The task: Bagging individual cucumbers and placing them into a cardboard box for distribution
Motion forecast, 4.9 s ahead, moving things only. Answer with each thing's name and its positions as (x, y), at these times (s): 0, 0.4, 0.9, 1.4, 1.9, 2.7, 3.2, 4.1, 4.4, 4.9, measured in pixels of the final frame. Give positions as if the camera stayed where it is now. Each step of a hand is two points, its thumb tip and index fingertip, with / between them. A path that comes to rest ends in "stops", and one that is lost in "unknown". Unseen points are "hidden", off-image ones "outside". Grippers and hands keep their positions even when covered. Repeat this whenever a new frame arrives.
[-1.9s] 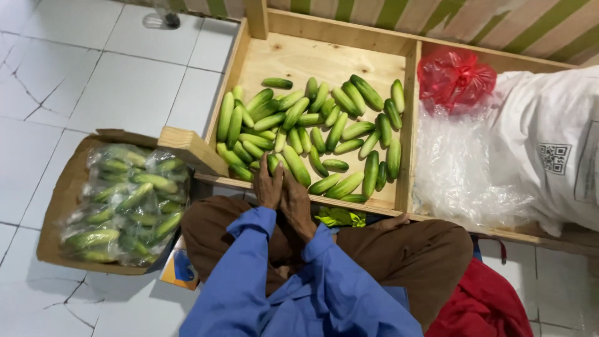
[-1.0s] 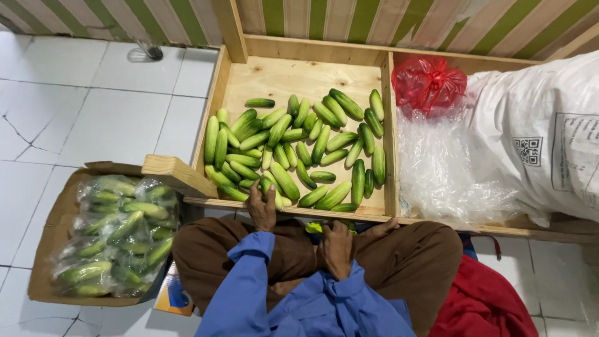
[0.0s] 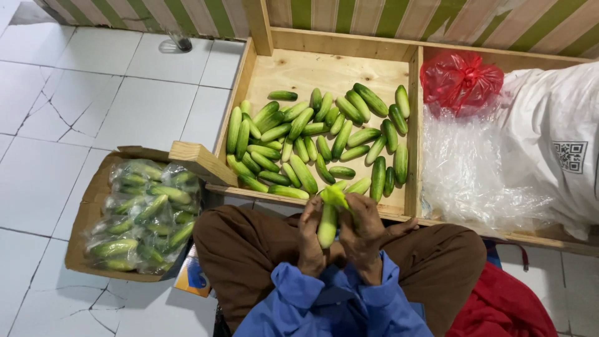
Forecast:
pale green cucumber: (328, 225) (325, 229) (329, 230) (351, 223) (327, 193) (350, 187) (372, 190) (394, 189) (384, 171) (350, 165)
yellow-green cloth: (335, 198) (330, 210) (332, 217) (352, 207) (348, 209) (347, 230) stops
small clear plastic bag: hidden hidden hidden hidden hidden hidden (493, 187) (507, 181) (421, 157) (376, 172)
left hand: (320, 205)/(327, 201) (318, 210)/(323, 199) (328, 218)/(330, 204) (338, 209)/(345, 191) (316, 185)/(326, 190) (351, 179)/(351, 178) (377, 182)/(376, 181) (393, 183)/(401, 182) (392, 157)/(394, 152) (371, 171)/(359, 164)
right hand: (344, 208)/(346, 196) (338, 223)/(340, 210) (341, 231)/(343, 217) (365, 207)/(341, 215) (342, 219)/(348, 210) (450, 178)/(461, 173) (495, 189)/(494, 191) (534, 179)/(533, 175) (452, 184)/(449, 180) (390, 187)/(416, 156)

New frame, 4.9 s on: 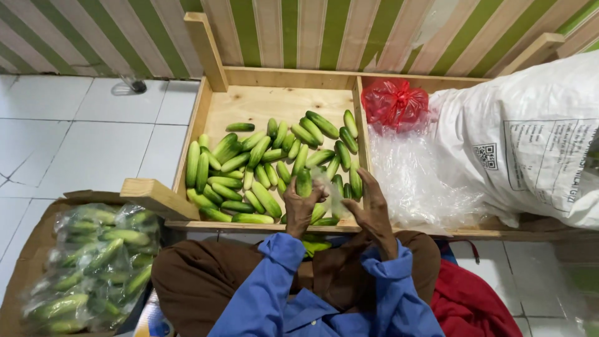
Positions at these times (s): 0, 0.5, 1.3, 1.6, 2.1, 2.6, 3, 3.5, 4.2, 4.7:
pale green cucumber: (303, 183) (284, 192) (287, 205) (296, 206) (320, 222) (324, 219) (333, 220) (309, 215) (300, 224) (289, 212)
small clear plastic bag: (327, 187) (311, 191) (284, 184) (284, 186) (290, 208) (294, 204) (284, 199) (282, 202) (282, 209) (284, 213)
left hand: (323, 186)/(312, 181) (305, 193)/(295, 186) (298, 201)/(290, 197) (302, 210)/(290, 189) (283, 203)/(279, 199) (301, 217)/(295, 210) (287, 203)/(287, 201) (308, 217)/(311, 217) (299, 235)/(301, 234) (291, 238)/(291, 235)
right hand: (340, 199)/(359, 168) (324, 187)/(326, 182) (289, 211)/(297, 188) (291, 210)/(298, 193) (324, 208)/(322, 196) (317, 210)/(325, 208) (342, 284)/(348, 253) (310, 225)/(322, 200) (308, 242)/(316, 227) (308, 243)/(301, 237)

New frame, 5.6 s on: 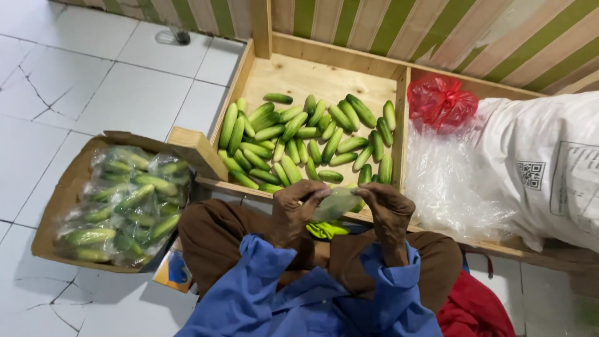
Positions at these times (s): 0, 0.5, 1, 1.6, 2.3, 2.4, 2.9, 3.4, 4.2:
pale green cucumber: (335, 205) (344, 204) (338, 216) (347, 235) (336, 239) (335, 240) (327, 243) (328, 238) (330, 229)
small clear plastic bag: (335, 202) (338, 201) (336, 212) (345, 227) (350, 203) (347, 205) (333, 236) (352, 226) (336, 219)
left hand: (329, 190)/(331, 188) (343, 193)/(334, 191) (344, 200)/(339, 200) (351, 215)/(348, 208) (346, 203)/(356, 196) (346, 201)/(347, 195) (348, 221)/(338, 207) (351, 218)/(346, 217) (343, 196)/(343, 204)
right hand: (358, 191)/(363, 187) (358, 196)/(362, 191) (364, 216)/(359, 201) (368, 211)/(370, 206) (355, 201)/(360, 191) (354, 203)/(359, 195) (348, 226)/(352, 202) (353, 228)/(353, 218) (373, 208)/(368, 169)

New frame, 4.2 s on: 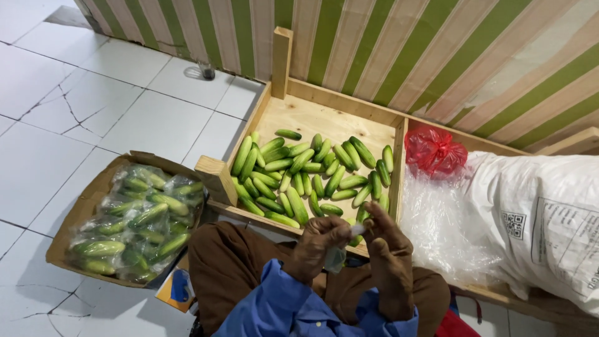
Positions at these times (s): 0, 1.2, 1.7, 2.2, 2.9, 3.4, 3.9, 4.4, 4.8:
pale green cucumber: (335, 257) (321, 197) (314, 223) (311, 219) hidden hidden hidden hidden hidden
small clear plastic bag: (341, 248) (320, 197) (316, 230) (311, 226) (313, 231) (308, 229) stops
left hand: (349, 228)/(348, 236) (301, 206)/(308, 210) (318, 238)/(323, 243) (314, 235)/(312, 234) (309, 227)/(312, 222) (308, 227)/(308, 222) (304, 224)/(302, 221) (305, 225)/(303, 221) (300, 224)/(301, 225)
right hand: (375, 241)/(371, 207) (330, 194)/(331, 190) (325, 262)/(322, 259) (321, 254)/(322, 251) (317, 230)/(313, 225) (308, 221)/(315, 218) (306, 229)/(306, 223) (306, 224)/(306, 230) (308, 228)/(308, 224)

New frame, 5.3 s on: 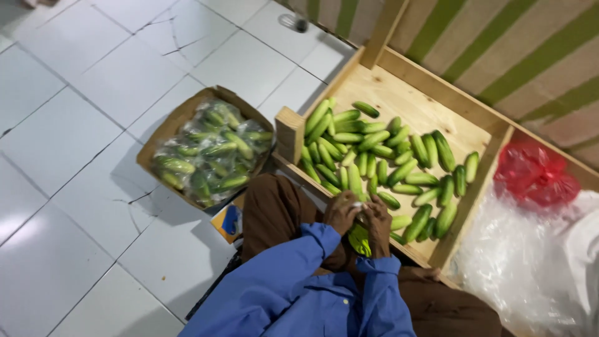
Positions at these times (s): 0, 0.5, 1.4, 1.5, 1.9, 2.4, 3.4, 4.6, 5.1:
pale green cucumber: hidden hidden (260, 171) (253, 165) (259, 156) stops
small clear plastic bag: (358, 207) (326, 195) (256, 168) (249, 163) (254, 155) stops
slim green and white cucumber: (427, 197) (427, 197) (427, 197) (427, 197) (427, 197) (427, 197) (427, 197) (427, 197) (413, 196)
left hand: (360, 208)/(357, 201) (363, 205)/(362, 203) (243, 169)/(247, 173) (236, 169)/(240, 174) (247, 166)/(247, 168) (245, 174)/(244, 179) (264, 172)/(266, 170) (382, 211)/(389, 203) (384, 215)/(394, 202)
right hand: (362, 204)/(364, 204) (366, 202)/(366, 208) (272, 177)/(283, 160) (259, 172)/(276, 152) (252, 174)/(257, 166) (253, 172)/(258, 174) (267, 181)/(270, 169) (386, 217)/(397, 206) (419, 193)/(430, 175)

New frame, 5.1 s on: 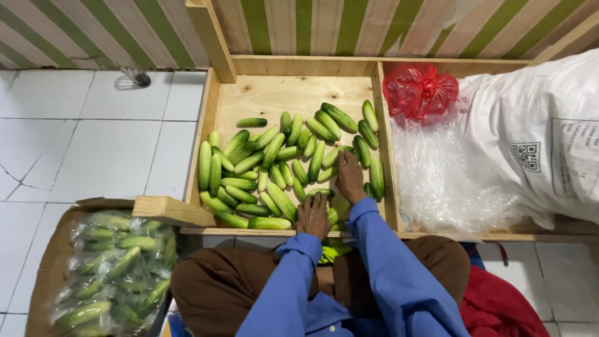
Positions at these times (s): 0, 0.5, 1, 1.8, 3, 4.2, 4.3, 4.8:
yellow-green cloth: (334, 250) (334, 250) (334, 250) (334, 250) (310, 245) (316, 238) (336, 217) (321, 236)
green cucumber: (334, 155) (332, 162) (330, 174) (308, 203) (297, 203) (320, 260) (328, 261) (322, 258)
slim green and white cucumber: (340, 175) (331, 179) (335, 183) (346, 193) stops
left hand: (323, 215)/(325, 196) (326, 207)/(323, 195) (324, 202)/(321, 195) (310, 193)/(294, 189) (283, 191)/(283, 188) (314, 231)/(321, 221) (324, 236)/(325, 229) (311, 225)/(319, 216)
right hand: (341, 173)/(339, 151) (347, 161)/(340, 153) (335, 182)/(341, 171) (322, 210)/(326, 200) (316, 252)/(315, 241) (329, 260)/(332, 242) (344, 237)/(345, 220) (338, 257)/(329, 245)

